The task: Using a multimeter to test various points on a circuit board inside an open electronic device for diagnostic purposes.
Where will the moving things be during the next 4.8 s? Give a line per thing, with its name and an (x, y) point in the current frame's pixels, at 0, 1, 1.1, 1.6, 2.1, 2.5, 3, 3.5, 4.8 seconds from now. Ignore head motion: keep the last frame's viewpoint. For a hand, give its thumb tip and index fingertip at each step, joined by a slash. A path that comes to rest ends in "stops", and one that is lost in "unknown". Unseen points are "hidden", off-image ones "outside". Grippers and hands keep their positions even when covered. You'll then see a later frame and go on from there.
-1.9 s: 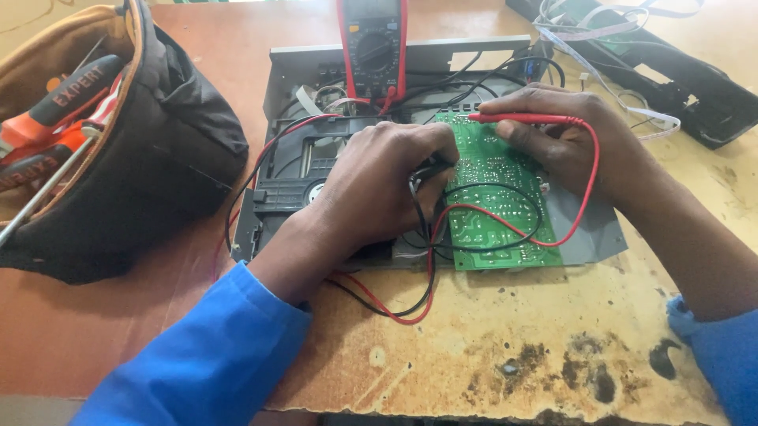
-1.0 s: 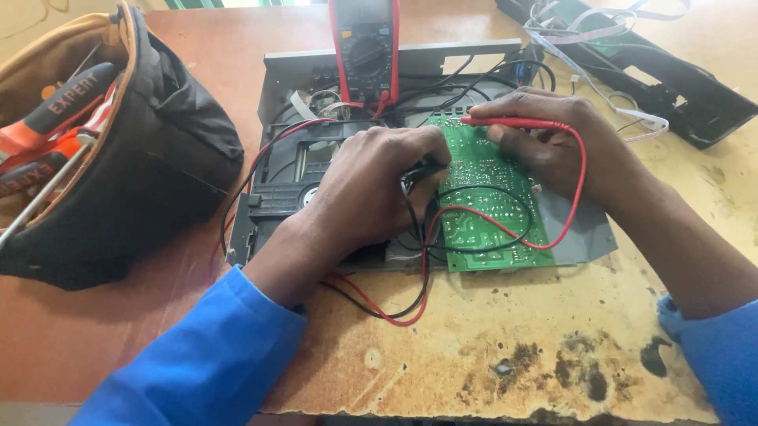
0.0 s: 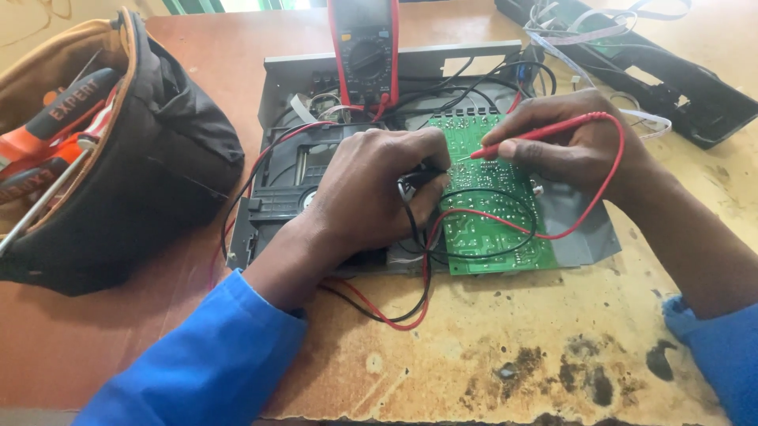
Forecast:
left hand: (434, 188)/(435, 174) (434, 186)/(430, 175) (437, 186)/(433, 174) (434, 172)/(435, 161) (435, 179)/(436, 171) (435, 180)/(433, 174) stops

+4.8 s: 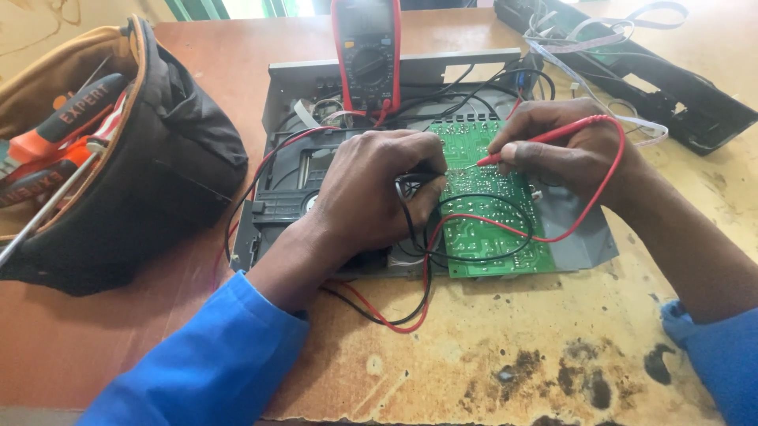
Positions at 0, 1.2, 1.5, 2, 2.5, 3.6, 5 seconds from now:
red multimeter probe: (539, 140) (537, 139) (537, 140) (537, 146) (533, 140) (529, 135) (520, 137)
right hand: (501, 156)/(493, 156) (498, 154)/(491, 155) (499, 155)/(490, 156) (494, 173)/(485, 158) (486, 169)/(479, 158) (488, 161)/(477, 157) (484, 161)/(473, 153)

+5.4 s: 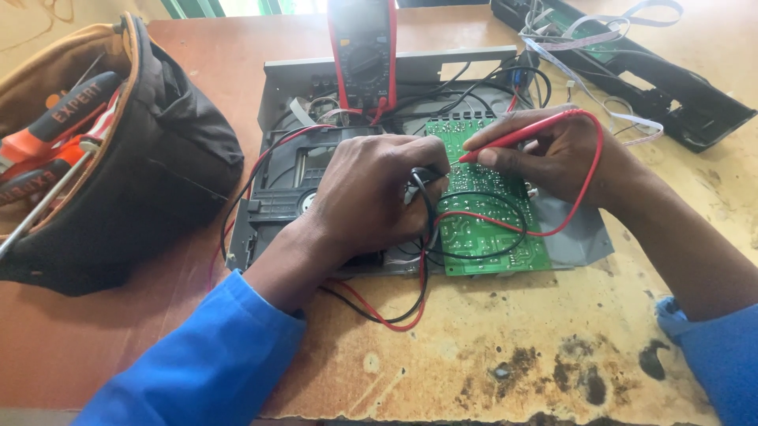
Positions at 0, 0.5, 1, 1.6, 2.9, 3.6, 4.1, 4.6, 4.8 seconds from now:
red multimeter probe: (516, 135) (516, 138) (517, 138) (550, 112) hidden (545, 123) (527, 134) (557, 109) (517, 125)
black multimeter probe: (425, 174) (426, 174) (430, 175) (427, 198) (448, 170) (447, 188) (421, 164) (421, 156) (429, 159)
green and brown circuit board with heatsink: (486, 198) (486, 198) (486, 198) (487, 196) (512, 155) (494, 164) (482, 173) stops
left hand: (436, 186)/(435, 177) (430, 188)/(433, 179) (433, 185)/(433, 178) (474, 219)/(457, 158) (491, 197)/(499, 139) (478, 224)/(478, 180) (452, 160)/(470, 152) (450, 157)/(451, 143) (445, 163)/(444, 155)
right hand: (479, 159)/(468, 153) (481, 160)/(468, 154) (481, 162)/(468, 155) (500, 151)/(499, 114) (528, 113)/(499, 112) (512, 144)/(504, 122) (502, 135)/(488, 139) (526, 95)/(513, 122) (511, 109)/(508, 141)

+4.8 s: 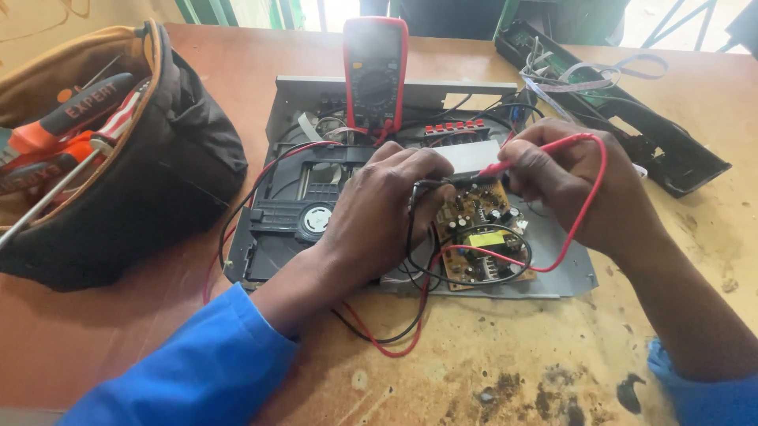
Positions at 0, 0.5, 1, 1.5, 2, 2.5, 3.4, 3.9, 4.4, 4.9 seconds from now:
left hand: (446, 190)/(445, 183) (446, 193)/(443, 202) (440, 196)/(453, 197) stops
right hand: (511, 146)/(505, 174) (487, 159)/(489, 185) (484, 160)/(485, 191) (491, 152)/(484, 187) (490, 154)/(483, 190) (489, 153)/(483, 186) (491, 150)/(485, 183) (492, 150)/(483, 180) (502, 144)/(489, 175) (491, 150)/(486, 187)

